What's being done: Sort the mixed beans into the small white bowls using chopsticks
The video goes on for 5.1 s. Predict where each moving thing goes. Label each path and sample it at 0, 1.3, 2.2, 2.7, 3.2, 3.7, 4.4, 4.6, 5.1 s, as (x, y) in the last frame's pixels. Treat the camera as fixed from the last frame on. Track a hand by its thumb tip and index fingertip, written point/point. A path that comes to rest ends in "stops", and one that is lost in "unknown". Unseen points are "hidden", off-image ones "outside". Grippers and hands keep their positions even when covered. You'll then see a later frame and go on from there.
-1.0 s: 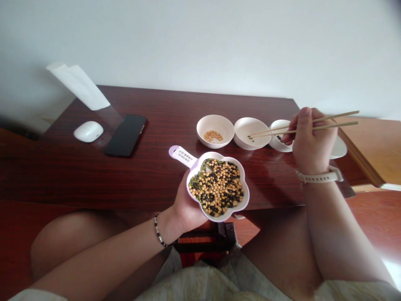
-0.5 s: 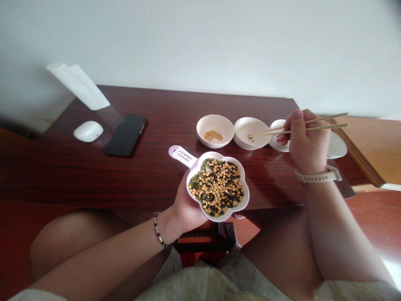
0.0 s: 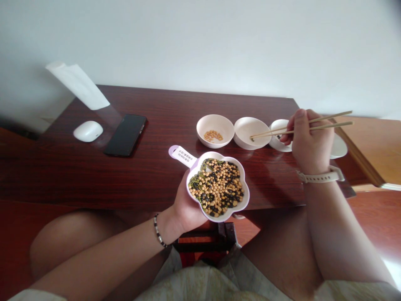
pair of wooden chopsticks: (301, 127) (304, 127) (308, 127) (309, 127) (314, 128) (309, 129) (305, 128) (305, 129) (312, 129)
right hand: (301, 112)/(288, 129) (302, 112)/(290, 129) (307, 110)/(294, 129) (307, 111)/(293, 130) (315, 111)/(300, 129) (306, 114)/(293, 131) (303, 113)/(290, 130) (303, 113)/(289, 131) (312, 112)/(297, 129)

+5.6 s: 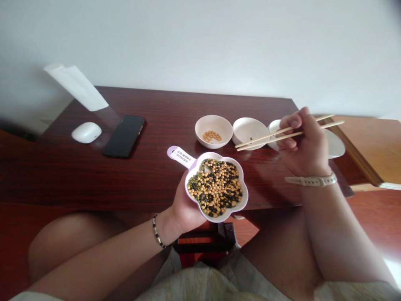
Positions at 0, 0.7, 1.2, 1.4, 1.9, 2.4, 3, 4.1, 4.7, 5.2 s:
pair of wooden chopsticks: (288, 134) (244, 154) (245, 153) (245, 153) (261, 142) (315, 125) (309, 125) (260, 147) stops
right hand: (300, 106)/(298, 128) (251, 128)/(248, 149) (251, 128)/(248, 149) (251, 127)/(249, 149) (273, 115)/(272, 137) (321, 109)/(305, 124) (319, 101)/(304, 125) (263, 123)/(261, 146) (263, 122)/(263, 144) (261, 124)/(260, 146)

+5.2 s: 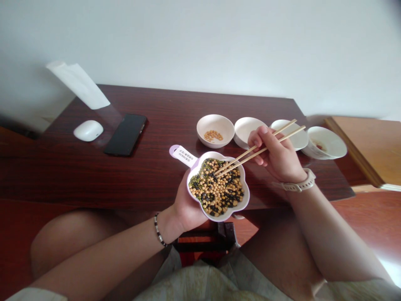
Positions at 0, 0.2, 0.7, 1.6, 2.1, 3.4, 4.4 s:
pair of wooden chopsticks: (258, 149) (257, 150) (257, 152) (263, 150) (308, 126) (273, 144) (275, 145)
right hand: (260, 124)/(259, 147) (259, 126)/(258, 148) (262, 126)/(260, 147) (269, 122)/(267, 145) (320, 101)/(312, 123) (281, 117)/(278, 139) (276, 120)/(275, 140)

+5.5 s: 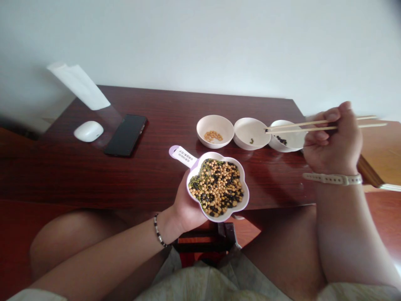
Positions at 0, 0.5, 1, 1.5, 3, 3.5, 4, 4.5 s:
flower-shaped bowl of mixed beans: (217, 186) (218, 190) (222, 198) (220, 190) (227, 191) stops
pair of wooden chopsticks: (323, 126) (359, 142) (324, 167) (270, 167) (260, 167) stops
left hand: (202, 165)/(226, 163) (204, 170)/(224, 164) (203, 173)/(228, 169) (205, 168)/(226, 160) (212, 167)/(236, 166) stops
right hand: (343, 102)/(340, 114) (377, 128)/(366, 140) (356, 143)/(338, 162) (286, 142)/(275, 160) (274, 139)/(268, 160) (270, 141)/(264, 162) (272, 141)/(265, 161) (275, 140)/(268, 162)

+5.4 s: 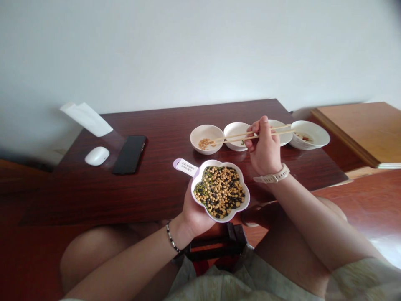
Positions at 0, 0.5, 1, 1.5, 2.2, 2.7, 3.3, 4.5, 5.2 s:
pair of wooden chopsticks: (253, 135) (251, 136) (236, 161) (235, 162) (239, 159) (239, 160) (250, 137) (237, 163) (238, 162)
right hand: (265, 112)/(257, 132) (262, 115)/(256, 133) (237, 135)/(238, 151) (232, 139)/(235, 155) (235, 136)/(238, 152) (236, 135)/(241, 151) (262, 115)/(258, 134) (233, 141)/(236, 158) (234, 138)/(239, 153)

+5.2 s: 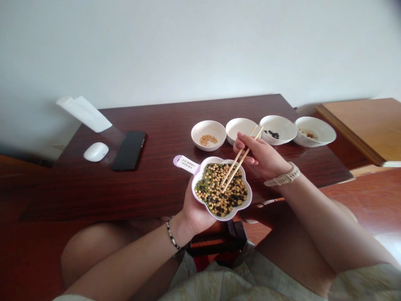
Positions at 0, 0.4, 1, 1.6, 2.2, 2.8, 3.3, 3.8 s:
pair of wooden chopsticks: (241, 158) (243, 158) (257, 138) (259, 131) (252, 141) (241, 162) (241, 161) (240, 158)
right hand: (238, 132)/(242, 149) (241, 131)/(244, 148) (269, 112)/(268, 131) (273, 112)/(265, 128) (259, 116)/(259, 133) (234, 137)/(238, 155) (237, 135)/(240, 153) (239, 131)/(242, 149)

